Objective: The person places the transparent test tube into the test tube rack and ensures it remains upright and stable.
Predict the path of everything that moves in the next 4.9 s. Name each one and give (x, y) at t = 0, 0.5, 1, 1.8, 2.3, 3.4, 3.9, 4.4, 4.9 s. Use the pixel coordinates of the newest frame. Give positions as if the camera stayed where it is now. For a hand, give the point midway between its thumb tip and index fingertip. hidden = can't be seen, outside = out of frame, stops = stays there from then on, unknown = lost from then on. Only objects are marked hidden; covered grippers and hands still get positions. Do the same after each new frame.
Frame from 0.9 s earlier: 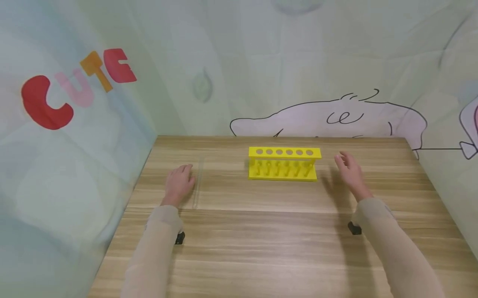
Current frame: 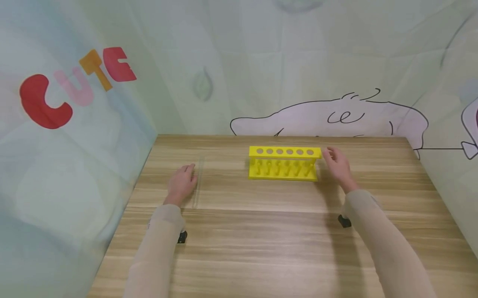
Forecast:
right hand: (316, 148) (311, 147) (310, 145) (308, 146) (307, 146) (306, 148) stops

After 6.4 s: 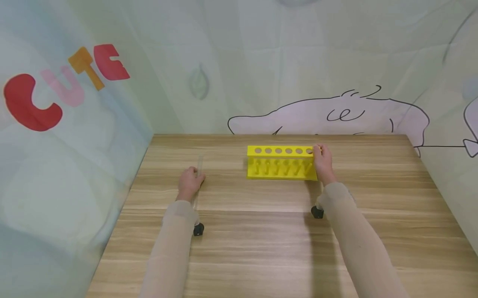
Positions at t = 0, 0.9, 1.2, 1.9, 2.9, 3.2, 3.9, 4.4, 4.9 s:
transparent test tube: (198, 181) (198, 180) (199, 178) (203, 175) (209, 168) (210, 165) (211, 162) (211, 159) (211, 157)
left hand: (193, 173) (193, 174) (194, 173) (197, 168) (204, 164) (206, 162) (207, 158) (206, 156) (206, 153)

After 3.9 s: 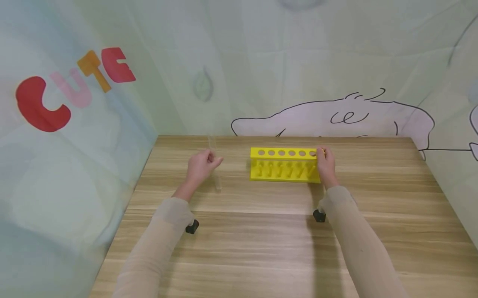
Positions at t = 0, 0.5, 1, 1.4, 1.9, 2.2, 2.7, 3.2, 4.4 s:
transparent test tube: (214, 163) (214, 160) (214, 158) (215, 156) (215, 150) (215, 145) (216, 139) (218, 135) (233, 130)
left hand: (210, 159) (210, 157) (210, 155) (210, 153) (210, 147) (210, 144) (212, 141) (214, 136) (227, 129)

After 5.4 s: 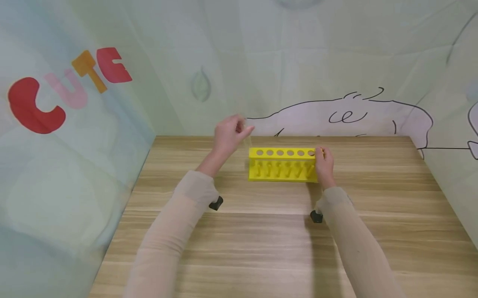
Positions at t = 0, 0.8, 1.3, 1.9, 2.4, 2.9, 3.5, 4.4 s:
transparent test tube: (246, 128) (253, 128) (257, 130) (259, 133) (261, 137) (261, 139) (261, 141) (261, 144)
left hand: (240, 128) (246, 130) (250, 130) (252, 132) (253, 134) (254, 135) stops

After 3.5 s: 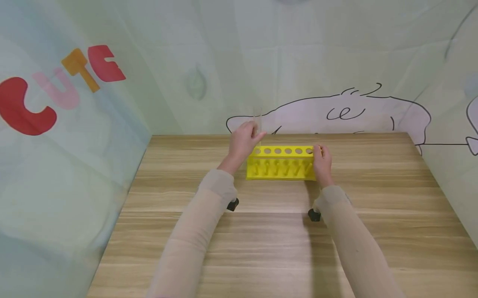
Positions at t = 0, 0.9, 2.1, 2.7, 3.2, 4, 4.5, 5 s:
transparent test tube: (258, 139) (258, 142) (256, 145) (256, 147) stops
left hand: (252, 134) (252, 137) (250, 142) (250, 144) stops

